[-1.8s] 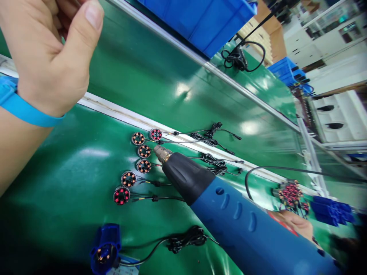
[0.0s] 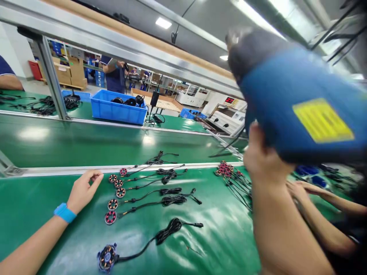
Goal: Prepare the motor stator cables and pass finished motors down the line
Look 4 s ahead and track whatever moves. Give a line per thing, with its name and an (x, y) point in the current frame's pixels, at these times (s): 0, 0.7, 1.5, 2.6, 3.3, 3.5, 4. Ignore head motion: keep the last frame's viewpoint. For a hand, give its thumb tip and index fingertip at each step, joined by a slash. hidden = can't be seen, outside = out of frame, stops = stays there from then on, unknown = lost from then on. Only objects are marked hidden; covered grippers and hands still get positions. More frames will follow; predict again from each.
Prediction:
blue-housed motor with cable: (107, 257) (107, 257) (102, 261) (221, 183) stops
red-coil stator with cable: (110, 218) (110, 218) (110, 218) (110, 218) (110, 223) (109, 227) (114, 258)
copper-coil stator with cable: (113, 204) (113, 204) (113, 204) (113, 204) (113, 204) (113, 204) (117, 235)
left hand: (103, 177)/(102, 177) (103, 178)/(101, 179) (97, 207)/(92, 206) (95, 214)/(95, 207) (114, 230)/(108, 227) (116, 236)/(109, 226) (120, 229)/(115, 222)
right hand: (242, 123)/(252, 105) (203, 69)/(201, 71) (175, 233)/(171, 225) (200, 199)/(204, 189) (136, 217)/(135, 214) (139, 217)/(140, 204) (145, 211)/(147, 212)

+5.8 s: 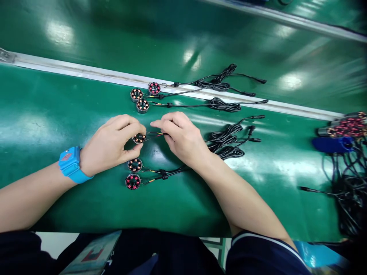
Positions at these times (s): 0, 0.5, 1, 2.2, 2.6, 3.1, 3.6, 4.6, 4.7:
copper-coil stator with cable: (139, 137) (137, 141) (138, 149) stops
copper-coil stator with cable: (142, 105) (142, 105) (142, 105) (130, 133) stops
copper-coil stator with cable: (136, 95) (136, 95) (136, 95) (136, 95) (138, 94) (134, 107) (136, 110) (136, 117) (136, 118)
left hand: (140, 141)/(144, 137) (141, 146)/(145, 142) (142, 125)/(141, 113) (136, 140)/(138, 136) (138, 107)/(138, 95) (141, 116)/(138, 106) (139, 118)/(141, 111) (138, 126)/(143, 104) (138, 126)/(143, 104)
right hand: (167, 127)/(150, 127) (167, 129)/(151, 128) (163, 121)/(162, 108) (160, 130)/(153, 130) (159, 133)/(153, 123) (163, 120)/(160, 103) (169, 117)/(164, 116) (167, 120)/(162, 120) (167, 121)/(160, 122)

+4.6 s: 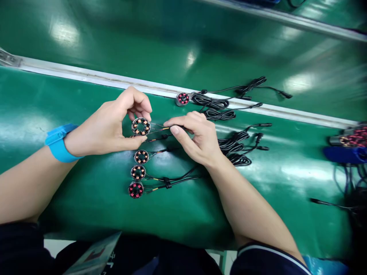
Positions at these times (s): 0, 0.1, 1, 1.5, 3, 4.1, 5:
copper-coil stator with cable: (140, 127) (141, 128) (149, 137) (149, 137) (131, 128) stops
red-coil stator with cable: (182, 99) (182, 99) (182, 99) (182, 99) (182, 99) (191, 107) (165, 134)
left hand: (143, 135)/(149, 113) (143, 135)/(149, 114) (151, 142)/(158, 132) (151, 142)/(159, 132) (149, 114)/(148, 107) (186, 114)/(187, 110) (158, 143)/(167, 127)
right hand: (172, 129)/(166, 128) (172, 131)/(165, 130) (169, 134)/(167, 138) (166, 136)/(162, 137) (215, 106)/(216, 109) (210, 111)/(215, 111) (177, 144)/(178, 144)

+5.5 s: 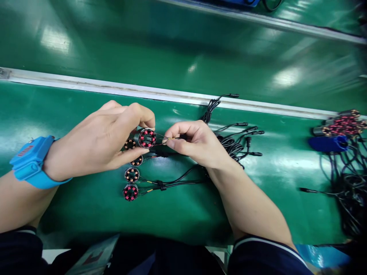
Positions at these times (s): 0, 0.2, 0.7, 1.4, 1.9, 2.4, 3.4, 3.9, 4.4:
red-coil stator with cable: (147, 137) (146, 137) (147, 139) (131, 118) (124, 120) (122, 119) (125, 123) stops
left hand: (145, 146)/(148, 128) (145, 145)/(147, 127) (144, 147)/(147, 129) (133, 125)/(135, 122) (126, 129)/(125, 122) (127, 126)/(123, 122) (140, 160)/(132, 158) (137, 172)/(138, 141) (137, 184)/(132, 145)
right hand: (164, 144)/(165, 145) (162, 146)/(163, 145) (162, 148)/(160, 146) (166, 129)/(156, 121) (163, 136)/(163, 136) (166, 132)/(166, 132) (163, 133)/(165, 133) (200, 107)/(201, 99) (216, 185)/(223, 137)

